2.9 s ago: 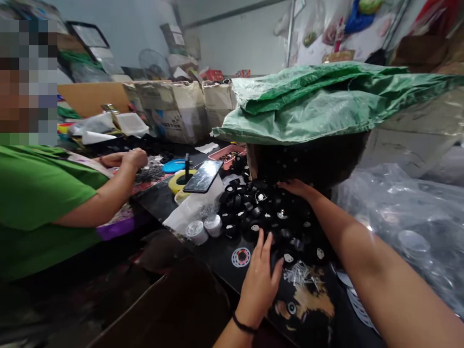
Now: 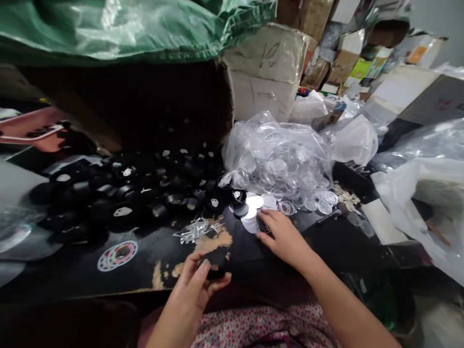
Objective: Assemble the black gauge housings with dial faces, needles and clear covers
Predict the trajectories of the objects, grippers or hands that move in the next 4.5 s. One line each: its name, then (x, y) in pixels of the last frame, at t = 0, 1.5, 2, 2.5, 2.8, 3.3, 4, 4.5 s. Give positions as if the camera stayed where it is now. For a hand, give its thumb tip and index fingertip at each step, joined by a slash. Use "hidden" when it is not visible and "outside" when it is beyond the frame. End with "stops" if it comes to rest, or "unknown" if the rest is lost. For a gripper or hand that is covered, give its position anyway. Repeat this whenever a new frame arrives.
black round gauge housing: (212, 271) (191, 238) (223, 255) (226, 249) (226, 249) (231, 250) (236, 253) (193, 271)
colorful printed dial face: hidden (259, 228) (243, 238) (239, 247) (244, 242) (237, 250) (239, 254) (192, 271)
left hand: (210, 257)/(208, 255) (180, 235)/(190, 226) (210, 249)/(222, 239) (216, 246)/(223, 236) (217, 250)/(223, 238) (224, 252)/(227, 240) (235, 257)/(236, 242) (192, 269)/(191, 258)
right hand: (260, 234)/(257, 214) (271, 218)/(266, 219) (245, 241)/(246, 233) (248, 238)/(239, 235) (250, 235)/(248, 231) (245, 242)/(239, 239) (240, 246)/(245, 243) (221, 237)/(223, 239)

